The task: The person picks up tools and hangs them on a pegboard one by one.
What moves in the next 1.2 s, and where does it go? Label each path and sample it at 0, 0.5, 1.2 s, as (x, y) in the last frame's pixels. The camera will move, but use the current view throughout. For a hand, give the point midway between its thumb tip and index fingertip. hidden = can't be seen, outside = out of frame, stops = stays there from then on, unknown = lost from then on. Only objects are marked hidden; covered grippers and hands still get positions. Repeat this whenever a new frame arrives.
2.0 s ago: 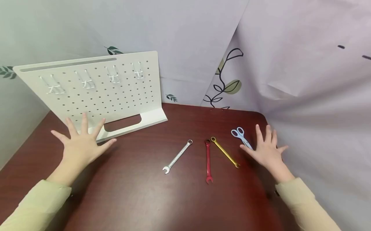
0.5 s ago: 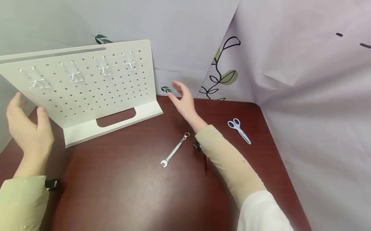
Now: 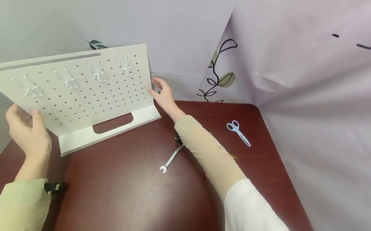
white pegboard stand: (89, 98) (90, 97) (102, 96)
left hand: (18, 105) (23, 105) (39, 100)
right hand: (146, 82) (144, 82) (157, 87)

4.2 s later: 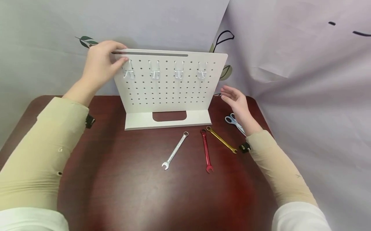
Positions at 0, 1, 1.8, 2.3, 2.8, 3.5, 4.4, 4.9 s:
light blue scissors: (235, 123) (235, 123) (237, 124) (236, 123) (236, 118) (224, 95) (208, 84) (203, 83)
right hand: (222, 91) (240, 118) (237, 126) (237, 127) (237, 121) (224, 98) (205, 87) (199, 87)

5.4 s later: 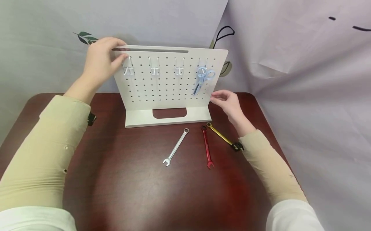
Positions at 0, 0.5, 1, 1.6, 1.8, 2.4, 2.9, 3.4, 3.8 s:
gold wrench: (222, 136) (222, 136) (222, 136) (221, 136) (222, 136) (224, 135) (216, 114) (195, 98) (189, 92)
right hand: (209, 96) (219, 121) (218, 134) (218, 136) (218, 136) (220, 134) (212, 113) (191, 97) (186, 90)

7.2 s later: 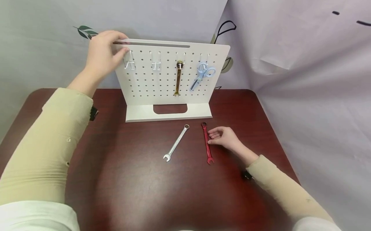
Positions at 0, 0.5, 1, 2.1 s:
red wrench: (207, 143) (207, 143) (211, 140) (200, 108)
right hand: (207, 139) (205, 139) (208, 138) (197, 107)

